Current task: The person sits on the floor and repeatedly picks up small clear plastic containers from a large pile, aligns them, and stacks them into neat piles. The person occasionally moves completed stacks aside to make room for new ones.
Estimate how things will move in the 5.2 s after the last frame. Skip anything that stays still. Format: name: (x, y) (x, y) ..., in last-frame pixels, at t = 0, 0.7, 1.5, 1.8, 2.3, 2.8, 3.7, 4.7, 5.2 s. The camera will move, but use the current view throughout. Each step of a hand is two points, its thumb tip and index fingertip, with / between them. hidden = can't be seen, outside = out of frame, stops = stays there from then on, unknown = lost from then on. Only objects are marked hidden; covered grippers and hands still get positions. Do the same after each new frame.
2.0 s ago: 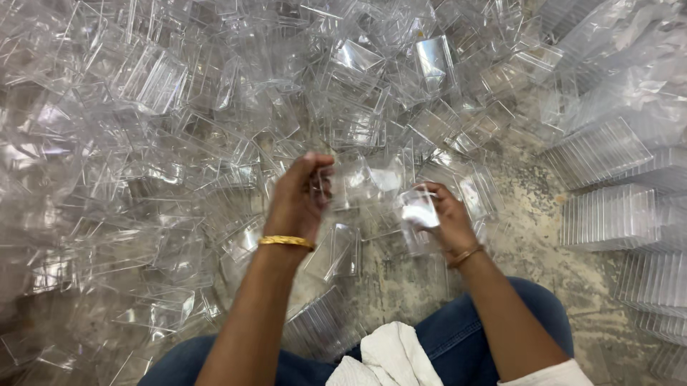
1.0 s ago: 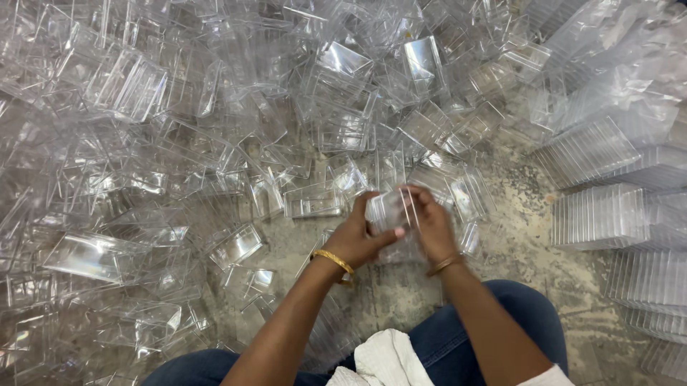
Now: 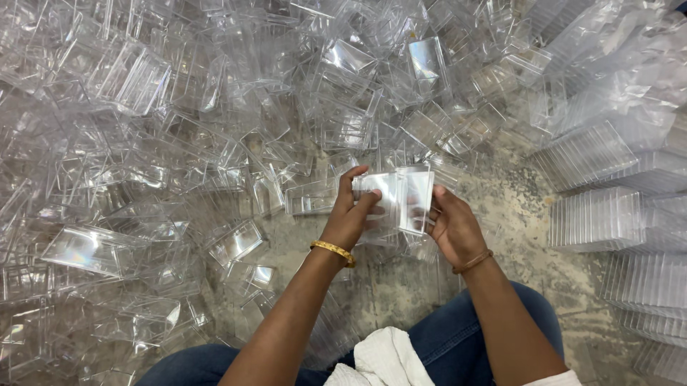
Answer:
stack of clear plastic containers: (384, 202) (373, 198) (372, 198) (371, 197) (380, 203) (376, 194) (406, 222) (326, 194) (350, 191)
few nested clear plastic containers: hidden (431, 188) (428, 183) (453, 173) (401, 200) hidden hidden hidden hidden
clear plastic container: hidden hidden hidden hidden hidden hidden hidden (438, 170) (403, 174)
left hand: (378, 195)/(366, 171) (353, 170)/(351, 164) (346, 172)/(345, 171) (340, 170)/(342, 173) (341, 174)/(341, 178) (336, 162)/(339, 164) (364, 185)/(365, 191) (265, 177)/(273, 177) (291, 170)/(291, 172)
right hand: (434, 193)/(418, 188) (473, 216)/(513, 194) (431, 196)/(429, 169) (462, 187)/(462, 177) (415, 212)/(403, 202) (442, 214)/(447, 205) (436, 199)/(432, 178) (454, 185)/(446, 175) (419, 199)/(406, 179)

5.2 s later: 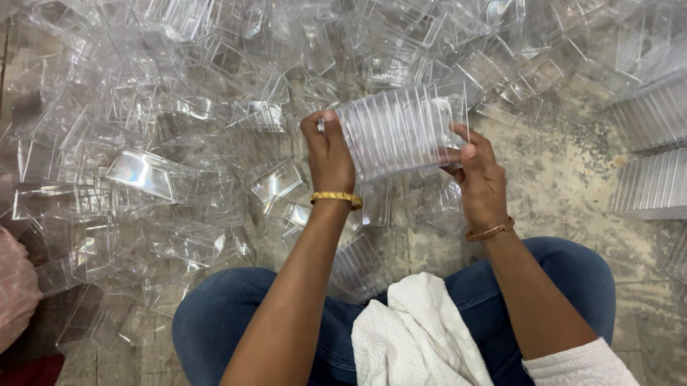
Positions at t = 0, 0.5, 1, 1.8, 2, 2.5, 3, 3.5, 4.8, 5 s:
stack of clear plastic containers: (397, 131) (395, 128) (445, 122) (637, 170) (622, 175) stops
stack of clear plastic containers: hidden hidden hidden hidden (302, 87) (291, 99) (302, 116) (347, 130) (388, 165) (386, 159)
left hand: (331, 113)/(330, 117) (335, 113)/(335, 115) (376, 118)/(374, 116) (318, 109)/(306, 112) (284, 74)/(265, 84) (263, 68)/(231, 62) (286, 84)/(252, 70) (364, 124)/(333, 95) (397, 135)/(387, 109) (387, 125)/(379, 110)
right hand: (466, 150)/(452, 130) (451, 165)/(460, 116) (450, 166)/(486, 127) (562, 160)/(597, 157) (432, 176)/(440, 147) (291, 249)/(281, 224) (290, 245)/(272, 211) (444, 149)/(445, 136) (421, 167)/(409, 147) (431, 157)/(435, 128)

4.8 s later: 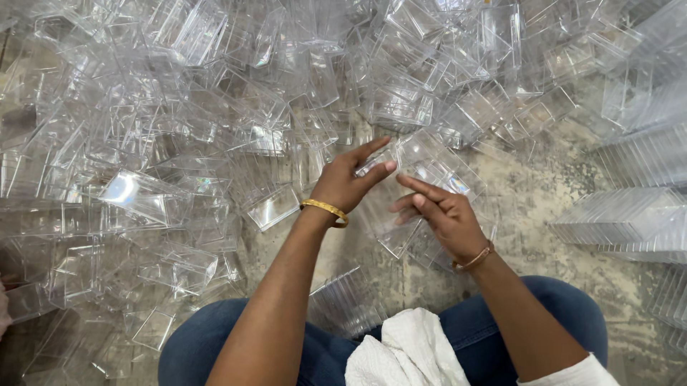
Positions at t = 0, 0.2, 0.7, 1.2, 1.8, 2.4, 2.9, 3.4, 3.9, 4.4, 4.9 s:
stack of clear plastic containers: (384, 193) (382, 188) (391, 209) (388, 201) (361, 154) (353, 154) (360, 173) (381, 211) (364, 196) (359, 213) (356, 215)
left hand: (395, 165)/(385, 139) (385, 155)/(377, 139) (397, 172)/(394, 146) (390, 167)/(389, 141) (335, 119)/(328, 103) (320, 105)/(321, 110) (345, 125)/(337, 126) (386, 168)/(386, 145) (356, 150)/(360, 144) (367, 167)/(360, 141) (367, 164)/(368, 146)
right hand: (417, 197)/(405, 176) (426, 187)/(431, 159) (426, 190)/(414, 177) (425, 189)/(410, 175) (426, 202)/(439, 172) (440, 185)/(442, 180) (439, 178)/(437, 166) (424, 179)/(420, 167) (398, 183)/(392, 167) (429, 196)/(420, 202) (414, 203)/(403, 208)

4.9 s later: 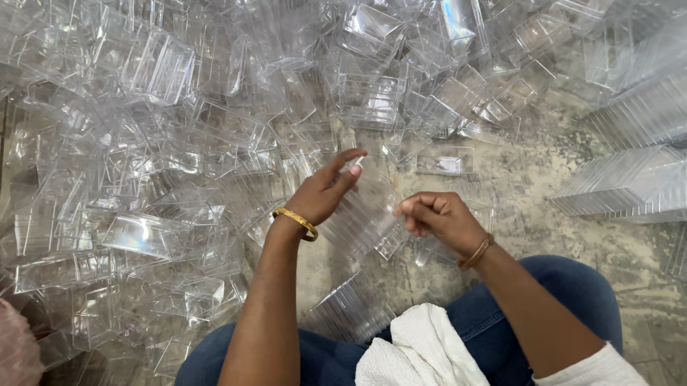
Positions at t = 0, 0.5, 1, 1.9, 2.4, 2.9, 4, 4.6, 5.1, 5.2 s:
stack of clear plastic containers: (356, 218) (345, 192) (366, 235) (380, 231) (366, 218) (384, 225) (386, 202) (388, 198) (392, 199) (386, 173)
left hand: (358, 167)/(358, 149) (316, 139)/(311, 142) (380, 186)/(373, 170) (391, 191)/(382, 166) (367, 167)/(360, 157) (384, 180)/(388, 156) (375, 187)/(355, 150) (378, 182)/(358, 140) (381, 162)/(363, 125) (379, 155)/(347, 117)
right hand: (412, 197)/(403, 203) (401, 263)/(378, 219) (431, 180)/(419, 181) (421, 188)/(411, 185) (438, 207)/(433, 200) (431, 191)/(421, 185) (435, 188)/(442, 182) (437, 185)/(434, 178) (434, 189)/(441, 161) (426, 193)/(433, 161)

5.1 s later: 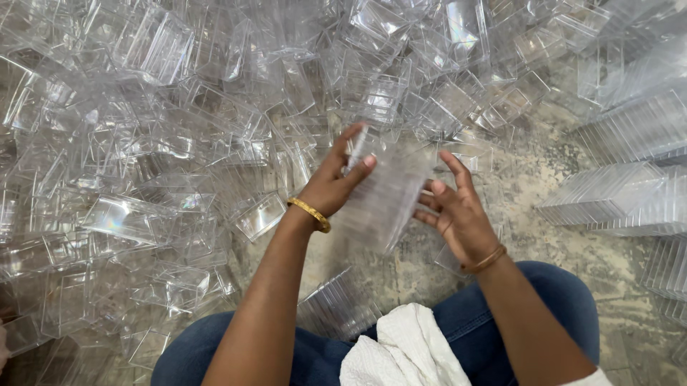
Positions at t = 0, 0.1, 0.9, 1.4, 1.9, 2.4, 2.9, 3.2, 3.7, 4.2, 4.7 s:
stack of clear plastic containers: (384, 198) (380, 173) (386, 174) (388, 177) (361, 156) (401, 214) (341, 134) (328, 118) (324, 122) (330, 127) (336, 132)
short stack of clear plastic containers: (338, 303) (338, 303) (338, 303) (338, 303) (338, 303) (338, 303) (338, 303) (338, 303) (330, 297) (324, 303) (321, 305)
clear plastic container: hidden hidden hidden hidden hidden hidden (398, 218) (402, 218) (345, 268) hidden hidden
left hand: (375, 161)/(359, 122) (374, 154)/(344, 114) (378, 171)/(336, 128) (378, 169)/(336, 124) (363, 167)/(321, 111) (392, 219)/(384, 138) (346, 147)/(285, 106) (328, 136)/(265, 102) (287, 108)/(269, 91) (293, 109)/(281, 88) (304, 115)/(286, 90)
right hand: (427, 191)/(434, 164) (419, 194)/(427, 164) (406, 185)/(409, 180) (410, 197)/(408, 183) (446, 192)/(454, 179) (462, 163)/(429, 152) (396, 213)/(417, 164) (384, 220)/(396, 214) (349, 282)/(344, 267) (351, 283)/(347, 267) (346, 292)/(339, 292)

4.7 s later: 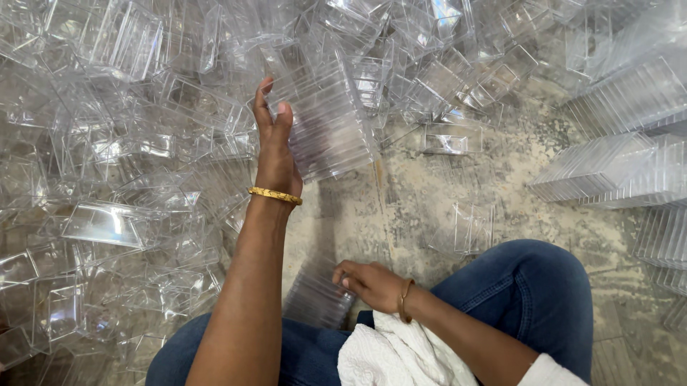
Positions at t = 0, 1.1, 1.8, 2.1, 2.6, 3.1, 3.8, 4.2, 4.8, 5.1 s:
stack of clear plastic containers: (322, 120) (358, 186) (370, 189) (408, 211) (387, 218) (383, 215) (371, 228) (381, 224) outside (658, 352)
clear plastic container: (472, 227) (472, 227) (472, 227) (472, 227) (472, 227) (472, 227) (443, 161) hidden hidden hidden
left hand: (288, 104)/(268, 80) (351, 145)/(351, 120) (355, 148)/(352, 131) (393, 169)/(388, 145) (399, 202)/(392, 152) (388, 194)/(380, 143) (383, 191)/(383, 157) (381, 188)/(376, 156) (512, 145)/(484, 139) (527, 164)/(498, 163)
right hand: (344, 280)/(337, 281) (454, 159)/(453, 160) (416, 214)/(420, 168) (444, 230)/(451, 186) (432, 241)/(431, 210) (442, 220)/(447, 209) (435, 170)/(427, 156) (431, 170)/(422, 152) outside (619, 326)/(651, 358)

